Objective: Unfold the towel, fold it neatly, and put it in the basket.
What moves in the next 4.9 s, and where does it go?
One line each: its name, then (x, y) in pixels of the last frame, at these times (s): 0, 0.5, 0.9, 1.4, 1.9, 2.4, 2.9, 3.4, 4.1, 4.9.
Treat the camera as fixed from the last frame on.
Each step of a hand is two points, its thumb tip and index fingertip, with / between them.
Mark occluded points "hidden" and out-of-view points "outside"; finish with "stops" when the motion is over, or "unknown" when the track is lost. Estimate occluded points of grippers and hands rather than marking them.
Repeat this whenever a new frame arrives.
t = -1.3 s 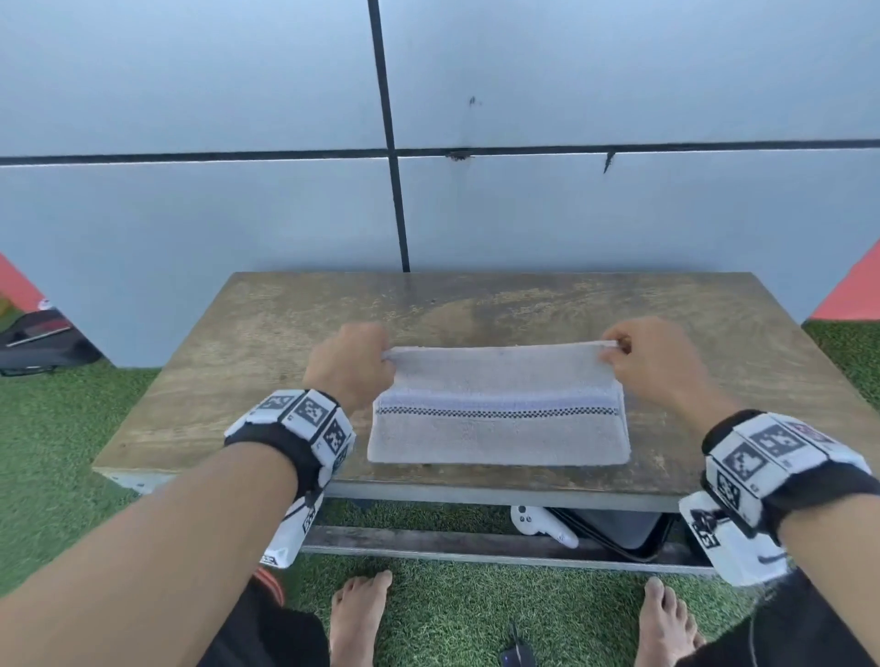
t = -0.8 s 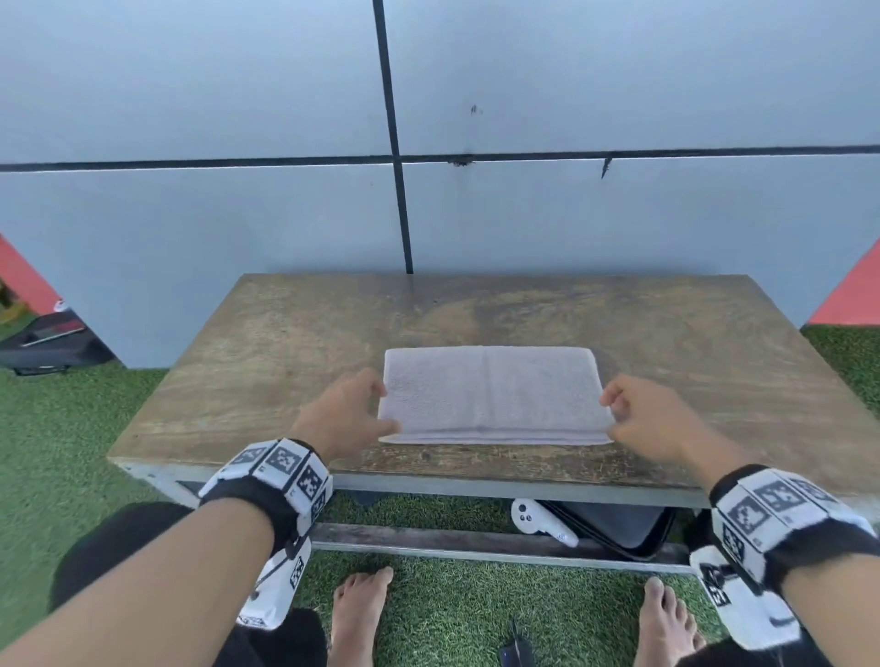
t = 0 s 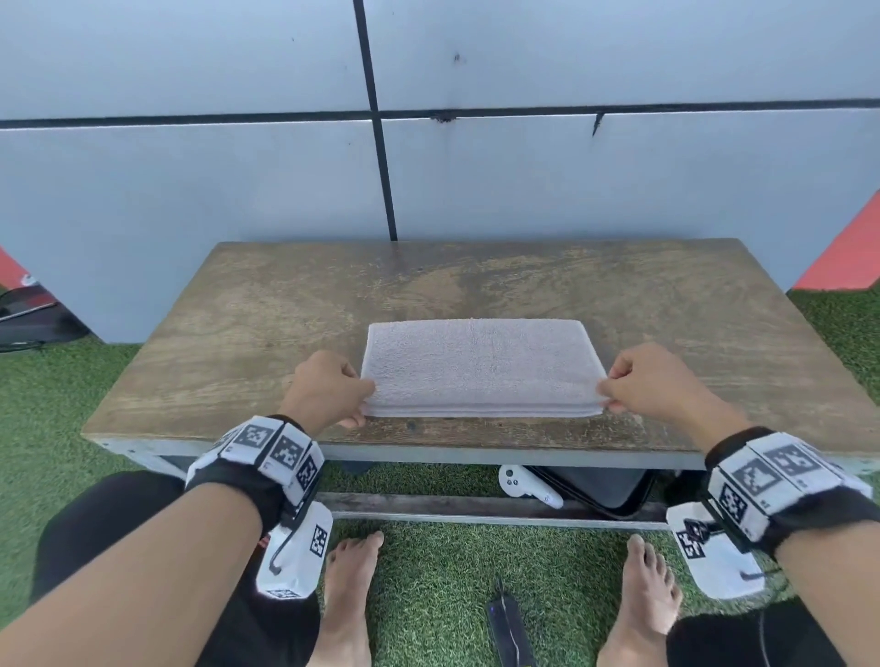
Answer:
light grey towel with checkered stripe: (483, 367) (482, 372) (482, 373) (480, 373) (480, 375) (476, 373) (464, 382) (470, 377) (469, 371) (493, 378)
left hand: (364, 387)/(356, 395) (385, 367)/(379, 349) (477, 362)/(473, 328) (446, 352)/(441, 318) (428, 352)/(412, 322) (421, 355)/(393, 327) (411, 393)/(366, 397) (412, 372)/(430, 375) (425, 345)/(422, 378) (447, 349)/(437, 371)
right hand: (598, 386)/(610, 400) (590, 362)/(596, 350) (488, 363)/(489, 329) (492, 359)/(508, 320) (531, 360)/(557, 328) (500, 397)/(514, 402) (528, 422)/(508, 362) (454, 487)/(454, 385) (508, 380)/(509, 402) (535, 363)/(549, 387)

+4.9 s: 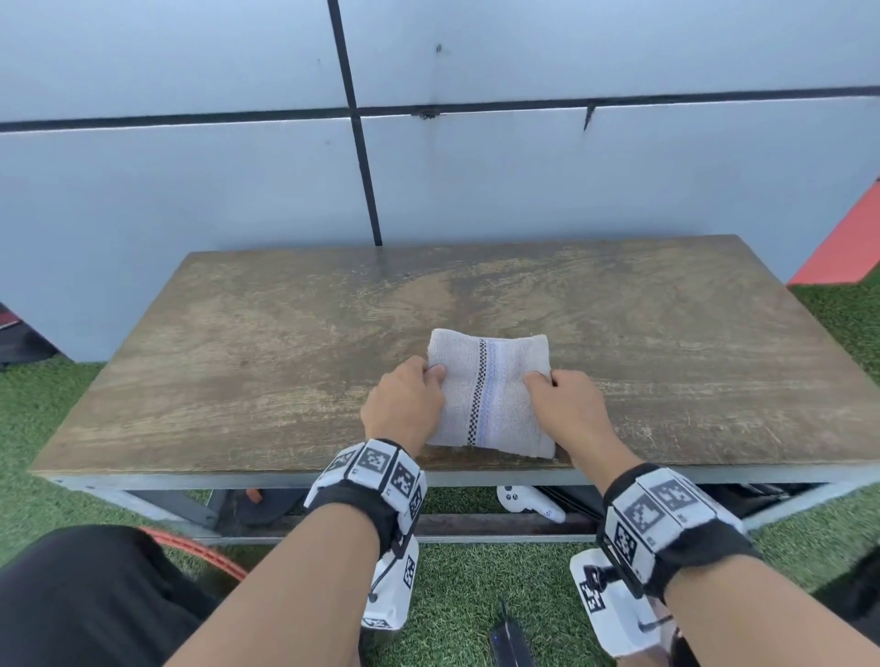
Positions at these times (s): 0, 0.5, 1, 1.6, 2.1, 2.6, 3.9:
light grey towel with checkered stripe: (490, 392) (489, 392) (483, 394) (485, 398) (476, 412) (70, 334) outside
left hand: (439, 361)/(428, 386) (430, 348)/(424, 359) (473, 362)/(474, 330) (466, 370)/(444, 346) (447, 408)/(412, 436) outside/(27, 317) outside
right hand: (534, 374)/(551, 401) (527, 366)/(549, 372) (493, 374)/(496, 336) (506, 397)/(530, 354) (496, 402)/(505, 404) (92, 315)/(100, 284) (146, 605)/(124, 614)

